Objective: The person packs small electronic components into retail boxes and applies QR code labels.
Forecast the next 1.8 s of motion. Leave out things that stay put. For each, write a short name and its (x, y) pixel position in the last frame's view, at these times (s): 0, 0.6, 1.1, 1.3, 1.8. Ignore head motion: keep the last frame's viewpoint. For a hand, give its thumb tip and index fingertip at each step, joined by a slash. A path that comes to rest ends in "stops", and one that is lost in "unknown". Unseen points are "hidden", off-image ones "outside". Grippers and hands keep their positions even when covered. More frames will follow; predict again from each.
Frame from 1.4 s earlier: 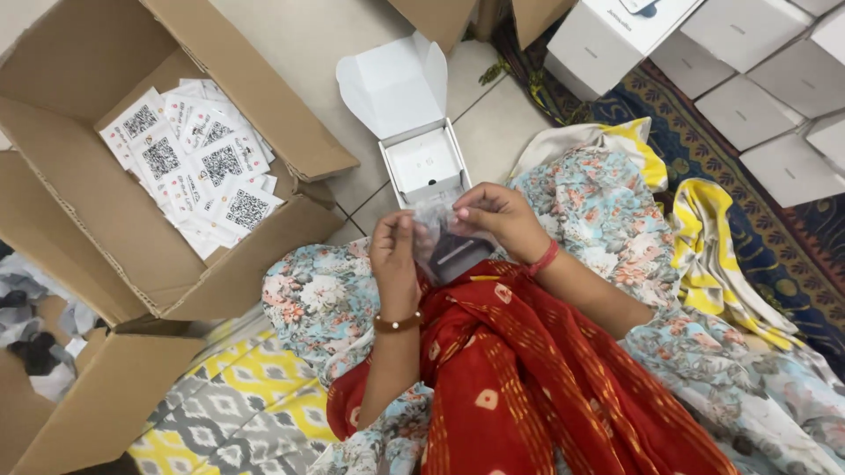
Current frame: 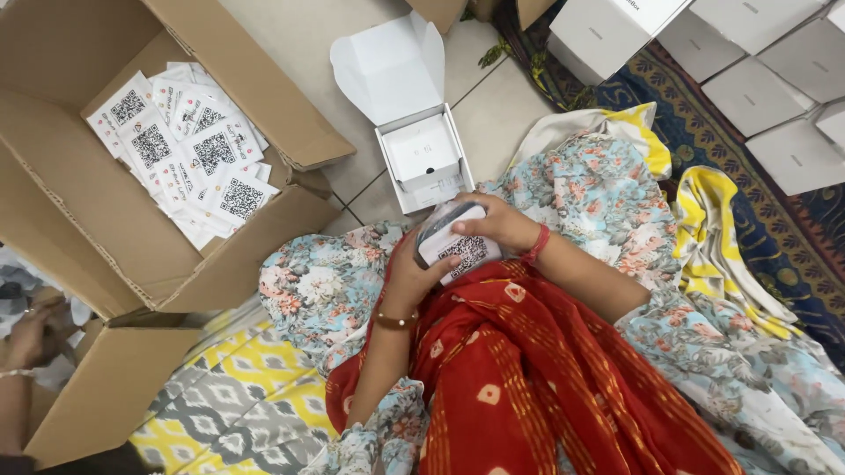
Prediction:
white QR code device in clear plastic sleeve: (457, 244) (415, 158) (425, 174) stops
left hand: (457, 259)/(441, 223) (393, 135)/(391, 136) (413, 153)/(395, 160) (413, 148)/(391, 161) (387, 179)/(381, 161)
right hand: (457, 229)/(447, 216) (490, 144)/(480, 146) (480, 152)/(470, 151) (466, 167)/(465, 157) (440, 225)/(433, 164)

